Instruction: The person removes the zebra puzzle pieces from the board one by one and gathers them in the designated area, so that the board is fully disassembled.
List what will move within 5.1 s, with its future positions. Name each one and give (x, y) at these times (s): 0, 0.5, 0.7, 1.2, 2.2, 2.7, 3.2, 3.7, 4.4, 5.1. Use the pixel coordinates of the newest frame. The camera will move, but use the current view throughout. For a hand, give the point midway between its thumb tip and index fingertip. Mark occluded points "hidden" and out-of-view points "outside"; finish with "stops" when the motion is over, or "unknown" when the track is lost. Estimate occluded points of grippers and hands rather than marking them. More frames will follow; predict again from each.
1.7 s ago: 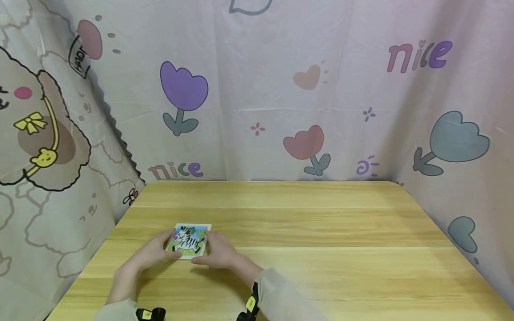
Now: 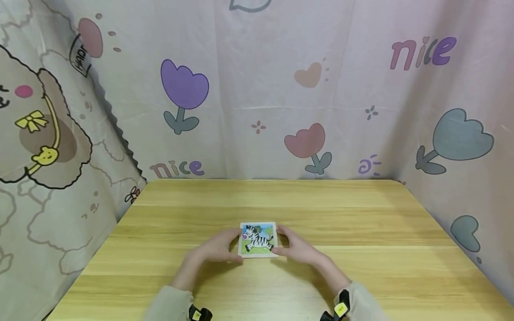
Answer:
square zebra puzzle board: (258, 240) (275, 245) (281, 246) stops
blue zebra-ear puzzle piece: (247, 229) (247, 229) (247, 229) (247, 229) (247, 229) (247, 229) (275, 232) (274, 231) (294, 221) (324, 218)
left hand: (238, 248) (254, 254) (260, 255) (262, 257) (272, 278) stops
right hand: (270, 239) (288, 247) (294, 249) (295, 239) (267, 237) (266, 238) (266, 238) (266, 237) (284, 223) (320, 218)

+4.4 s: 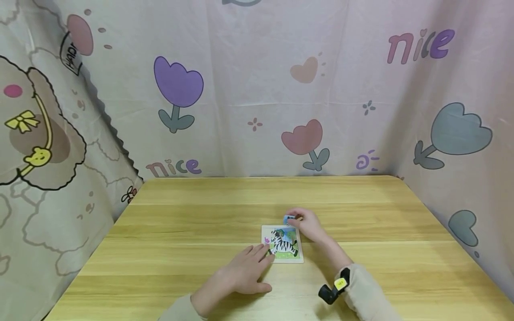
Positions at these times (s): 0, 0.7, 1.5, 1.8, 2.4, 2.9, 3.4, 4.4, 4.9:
blue zebra-ear puzzle piece: (289, 219) (321, 215) (316, 216) stops
zebra mane and tree puzzle piece: (280, 233) (280, 233) (280, 233) (280, 233) (280, 233) (278, 231) (278, 229) (278, 229) (289, 222)
right hand: (282, 220) (318, 215) (314, 214) (310, 211) (272, 230) (268, 236) (268, 237) (270, 231) (282, 223)

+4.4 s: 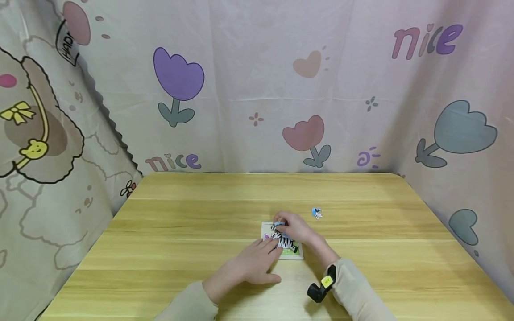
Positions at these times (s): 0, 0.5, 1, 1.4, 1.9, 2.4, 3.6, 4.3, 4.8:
zebra mane and tree puzzle piece: (279, 226) (290, 219) (331, 215) stops
right hand: (270, 228) (283, 219) (326, 215) (330, 212) (327, 212) (327, 209) (288, 233) stops

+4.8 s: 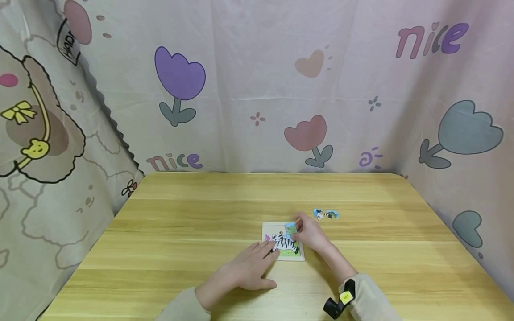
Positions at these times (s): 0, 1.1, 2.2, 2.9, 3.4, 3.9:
sky and foliage puzzle piece: (291, 229) (329, 222) (347, 215) stops
right hand: (287, 232) (327, 222) (346, 213) (348, 209) (318, 203) (273, 231)

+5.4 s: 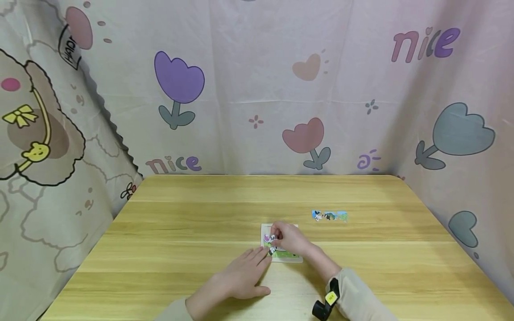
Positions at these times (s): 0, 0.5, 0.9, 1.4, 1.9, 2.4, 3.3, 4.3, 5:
pink zebra-muzzle puzzle piece: (270, 240) (271, 238) (283, 229) (319, 225) stops
right hand: (267, 243) (267, 242) (278, 231) (316, 228) (316, 227) (318, 225) (284, 234) (276, 242) (277, 243)

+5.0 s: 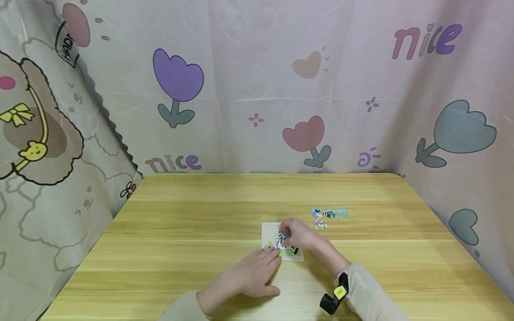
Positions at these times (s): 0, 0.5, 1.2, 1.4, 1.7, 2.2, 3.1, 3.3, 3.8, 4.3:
striped zebra-body puzzle piece: (281, 239) (281, 239) (282, 238) (282, 237) (285, 238) (314, 231) (337, 228) (336, 228) (334, 226) hidden
right hand: (277, 242) (277, 241) (276, 240) (276, 240) (279, 238) (309, 230) (334, 226) (332, 227) (332, 224) (306, 224)

